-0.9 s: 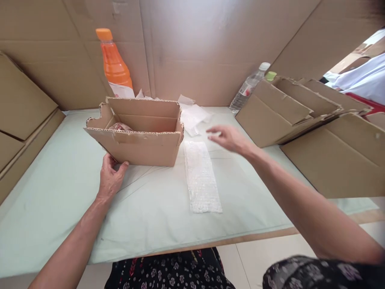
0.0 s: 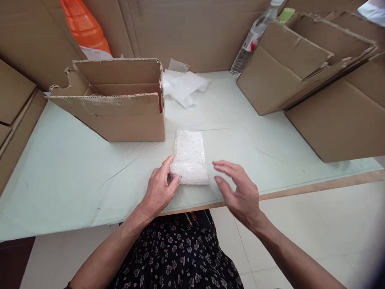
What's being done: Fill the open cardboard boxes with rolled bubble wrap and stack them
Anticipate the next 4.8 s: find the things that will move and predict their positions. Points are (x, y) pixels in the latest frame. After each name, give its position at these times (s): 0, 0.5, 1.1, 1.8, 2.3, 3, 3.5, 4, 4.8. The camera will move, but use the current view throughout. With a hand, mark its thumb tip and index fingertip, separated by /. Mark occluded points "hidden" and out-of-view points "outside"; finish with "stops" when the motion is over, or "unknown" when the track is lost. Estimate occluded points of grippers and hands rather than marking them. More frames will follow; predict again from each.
cardboard box with red snack packets: (117, 103) (117, 103) (117, 103) (117, 103) (124, 101) (136, 105) (166, 109) (61, 130) (18, 83)
bubble wrap strip: (189, 158) (187, 167) (182, 177) (177, 186) (138, 37) (137, 97) (162, 106) (60, 121) hidden
left hand: (177, 175)/(174, 156) (179, 186)/(185, 169) (173, 187)/(181, 172) (174, 191)/(173, 165) (88, 117)/(87, 91) (89, 130)/(77, 115) (131, 142)/(130, 132) (95, 186)/(71, 173) (62, 122)/(44, 114)
right hand: (211, 176)/(206, 168) (197, 184)/(191, 181) (194, 189)/(187, 183) (187, 188)/(181, 180) (150, 49)/(163, 61) (177, 96)/(180, 96) (187, 129)/(194, 131) (113, 131)/(107, 115) (68, 115)/(70, 99)

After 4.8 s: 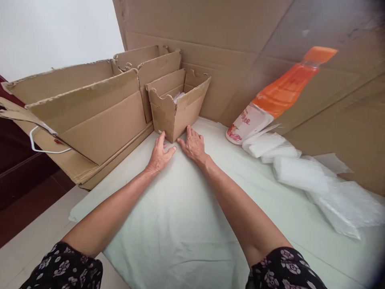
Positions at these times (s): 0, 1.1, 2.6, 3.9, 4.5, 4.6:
cardboard box with red snack packets: (176, 104) hidden (197, 118) stops
cardboard box with white carton: outside outside (301, 248) (348, 246) stops
left hand: (176, 147)/(167, 130) (241, 260)/(243, 241) (301, 287)/(265, 241) (250, 240)/(234, 203) outside outside

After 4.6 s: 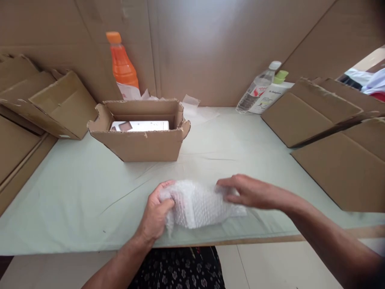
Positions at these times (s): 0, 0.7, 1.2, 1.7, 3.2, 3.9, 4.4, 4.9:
bubble wrap strip: (199, 205) (192, 196) (202, 191) (201, 175) (185, 201) (185, 207) (181, 215) (197, 173)
left hand: (176, 201)/(175, 183) (173, 221)/(163, 195) (191, 231)/(190, 222) (181, 197)/(182, 190) (180, 220)/(185, 207) (176, 212)/(158, 187) (188, 213)/(185, 202) (160, 192)/(165, 181)
right hand: (229, 194)/(223, 195) (214, 178)/(209, 170) (210, 173)/(200, 165) (212, 221)/(203, 211) (200, 223)/(194, 212) (195, 220)/(189, 210) (197, 227)/(199, 198) (214, 178)/(209, 166)

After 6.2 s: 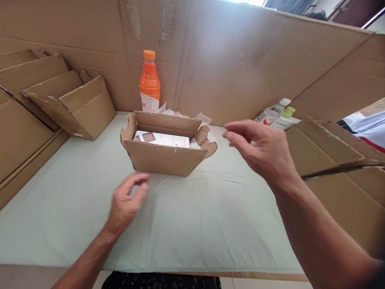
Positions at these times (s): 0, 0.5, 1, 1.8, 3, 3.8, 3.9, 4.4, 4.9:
cardboard box with white carton: (167, 145) (197, 151) (90, 169) (45, 150) stops
bubble wrap strip: (195, 144) (222, 150) (123, 141) hidden hidden hidden hidden hidden hidden
cardboard box with white snack bag: (352, 205) (352, 205) hidden hidden (382, 238) (185, 170) (172, 158) (155, 143) (157, 147)
left hand: (144, 183)/(146, 178) (161, 167)/(159, 152) (92, 231)/(59, 215) (86, 209)/(63, 198) (169, 226)/(173, 213) (153, 195)/(145, 185) (149, 183)/(139, 176) (141, 174)/(132, 169) (139, 176)/(128, 165)
right hand: (223, 138)/(219, 137) (216, 169)/(216, 168) (133, 162)/(133, 145) (79, 187)/(79, 174) (339, 223)/(323, 213) (204, 198)/(204, 196) (195, 185)/(192, 176) (195, 148)/(192, 144) (228, 203)/(221, 197)

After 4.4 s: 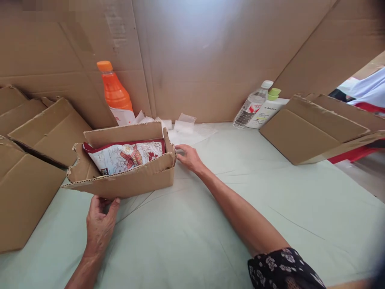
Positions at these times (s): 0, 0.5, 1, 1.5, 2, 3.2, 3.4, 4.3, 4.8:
cardboard box with white snack bag: (123, 162) (125, 166) (132, 163) stops
bubble wrap strip: hidden (207, 202) (197, 237) outside outside (190, 228) (191, 226) (192, 190) (198, 210)
left hand: (120, 197)/(111, 193) (118, 200)/(106, 188) (124, 207)/(108, 193) outside/(168, 272) outside (186, 272)/(184, 249) (183, 275)/(183, 258) (178, 223)/(186, 218) (181, 232)/(185, 219)
right hand: (179, 154)/(175, 149) (221, 214)/(215, 206) (212, 258)/(201, 243) outside (193, 210)/(187, 193) (195, 168)/(190, 163) (206, 200)/(192, 189) (203, 226)/(197, 217) (207, 251)/(202, 241)

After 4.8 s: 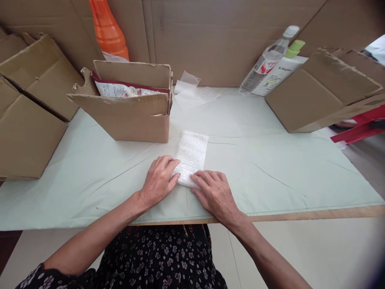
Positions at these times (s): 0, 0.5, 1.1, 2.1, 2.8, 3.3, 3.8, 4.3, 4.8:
cardboard box with white snack bag: (128, 104) (128, 104) (128, 104) (133, 104) (132, 101) (173, 107) (85, 126) (73, 84) (71, 76)
bubble wrap strip: (191, 158) (183, 171) (180, 180) (192, 75) (125, 100) (168, 110) (103, 128) hidden hidden
left hand: (175, 174)/(179, 165) (176, 185)/(181, 175) (169, 179)/(169, 166) (106, 117)/(117, 113) (91, 130)/(69, 105) (146, 143)/(133, 116) (117, 192)/(87, 169) (108, 128)/(90, 112) (117, 135)/(113, 121)
right hand: (195, 186)/(192, 180) (193, 191)/(188, 185) (187, 180)/(188, 169) (205, 90)/(208, 76) (171, 73)/(172, 75) (199, 127)/(202, 121) (131, 124)/(136, 97) (117, 125)/(112, 104) (112, 123)/(112, 107)

